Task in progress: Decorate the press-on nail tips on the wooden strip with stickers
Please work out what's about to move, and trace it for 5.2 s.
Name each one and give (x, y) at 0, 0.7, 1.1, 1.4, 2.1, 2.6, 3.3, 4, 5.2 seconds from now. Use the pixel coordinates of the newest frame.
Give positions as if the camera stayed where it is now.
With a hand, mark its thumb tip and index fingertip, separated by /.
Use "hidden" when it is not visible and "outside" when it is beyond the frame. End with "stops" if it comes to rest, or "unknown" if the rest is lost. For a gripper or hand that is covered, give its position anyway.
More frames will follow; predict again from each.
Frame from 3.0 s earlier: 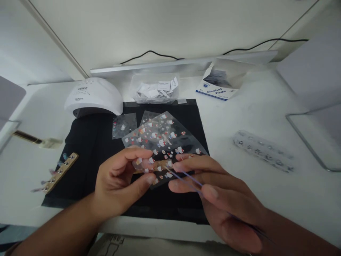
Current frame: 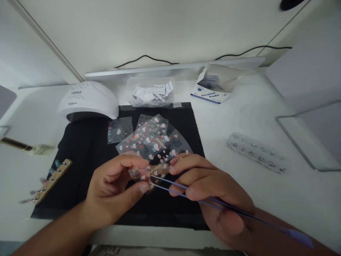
purple tweezers: (226, 206) (236, 207) (242, 209) (243, 205) (247, 204) (251, 202) (251, 202) (230, 210) (227, 207)
clear sheet of white cat stickers: (155, 149) (155, 152) (156, 153) (157, 152) (156, 151) (158, 154) (155, 168) (154, 168) (154, 188)
left hand: (151, 185)/(151, 165) (148, 181)/(145, 159) (147, 181)/(145, 159) (147, 182)/(146, 160) (150, 187)/(149, 163) (141, 187)/(145, 162) (135, 176)/(139, 156) (149, 182)/(151, 162) (150, 198)/(156, 169)
right hand: (249, 248)/(183, 201) (253, 231)/(194, 195) (271, 234)/(199, 196) (273, 229)/(204, 191) (279, 229)/(208, 192) (285, 219)/(213, 189) (269, 213)/(203, 191) (269, 235)/(197, 210) (250, 239)/(184, 208)

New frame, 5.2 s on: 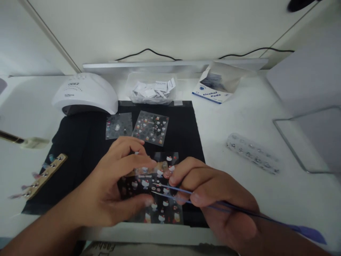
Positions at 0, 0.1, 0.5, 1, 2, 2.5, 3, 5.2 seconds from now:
purple tweezers: (234, 209) (231, 207) (227, 208) (231, 210) (244, 232) (234, 227) (233, 230) (234, 231)
clear sheet of white cat stickers: (156, 186) (154, 188) (157, 192) (153, 178) (164, 188) (159, 193) (154, 189) (141, 206)
left hand: (149, 196)/(157, 167) (150, 195)/(157, 167) (147, 196)/(156, 185) (147, 187)/(158, 176) (151, 192)/(169, 193) (152, 196)/(166, 190) (150, 188)/(166, 183) (147, 213)/(155, 195)
right hand: (258, 243)/(188, 208) (253, 234)/(188, 207) (252, 237)/(185, 209) (265, 221)/(191, 210) outside/(198, 229) (256, 235)/(197, 230) outside/(196, 237) outside/(189, 222)

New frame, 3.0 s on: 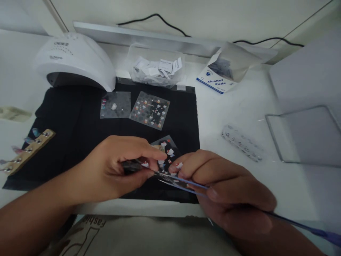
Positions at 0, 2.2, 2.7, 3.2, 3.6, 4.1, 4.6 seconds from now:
purple tweezers: (248, 204) (235, 206) (233, 205) (233, 203) (231, 201) (228, 190) (224, 162)
clear sheet of white cat stickers: (165, 165) (146, 182) (145, 182) (145, 182) (144, 182) (145, 180) (112, 107)
tiny white nail sticker: hidden hidden hidden hidden hidden (151, 179) (160, 163)
left hand: (153, 166)/(173, 161) (150, 189)/(157, 173) (152, 188)/(157, 175) (152, 185)/(156, 175) (152, 186)/(157, 176) (151, 184)/(157, 168) (105, 100)/(105, 88)
right hand: (268, 230)/(205, 210) (249, 231)/(189, 198) (240, 214)/(192, 203) (240, 215)/(194, 201) (240, 232)/(190, 200) (228, 197)/(195, 186) (236, 149)/(210, 167)

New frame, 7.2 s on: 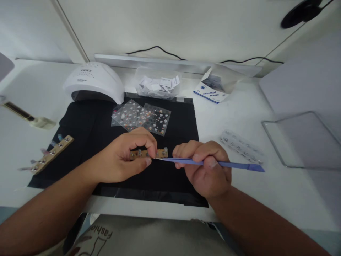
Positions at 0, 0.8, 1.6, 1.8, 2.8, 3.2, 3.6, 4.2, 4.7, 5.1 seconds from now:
purple tweezers: (210, 164) (210, 163) (209, 161) (209, 161) (210, 161) (215, 142) (206, 139) (247, 140) (251, 135) (246, 138)
wooden strip with nail tips: (149, 154) (149, 154) (149, 154) (149, 154) (149, 154) (149, 154) (149, 154) (150, 156) (156, 155) (156, 155)
tiny white nail sticker: (155, 159) (155, 158) (155, 158) (155, 158) (155, 160) (168, 143) (163, 142) (193, 136) (204, 133) (198, 136)
left hand: (149, 157)/(153, 161) (149, 157)/(153, 159) (150, 156)/(153, 160) (150, 156)/(153, 160) (149, 158)/(154, 160) (142, 147)/(147, 145) (144, 150)/(148, 145) (150, 148)/(156, 151) (162, 148)/(170, 155) (162, 148)/(170, 154)
right hand: (208, 155)/(193, 162) (209, 155)/(195, 162) (209, 153)/(190, 158) (209, 154)/(189, 157) (207, 153)/(190, 158) (216, 129)/(202, 138) (204, 126)/(195, 133) (258, 127)/(246, 130) (254, 123)/(248, 126) (247, 125)/(242, 129)

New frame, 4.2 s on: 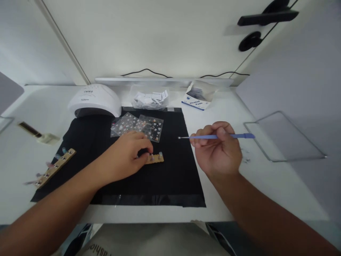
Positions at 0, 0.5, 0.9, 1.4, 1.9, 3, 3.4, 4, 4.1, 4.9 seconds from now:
purple tweezers: (217, 137) (224, 133) (220, 136) (190, 151) (177, 146) (173, 147) stops
wooden strip with nail tips: (147, 159) (154, 158) (154, 159) (146, 158) stops
tiny white nail sticker: (180, 138) (189, 136) (184, 138) (159, 158) (148, 154) (145, 157) stops
left hand: (146, 152)/(152, 155) (158, 152)/(165, 158) (157, 152)/(165, 157) (139, 157)/(144, 151) (145, 159)/(144, 156) (143, 159)/(143, 159) stops
right hand: (222, 126)/(216, 129) (224, 124)/(221, 126) (219, 126)/(216, 129) (181, 143)/(177, 148) (171, 143)/(166, 147) (170, 146)/(163, 149) stops

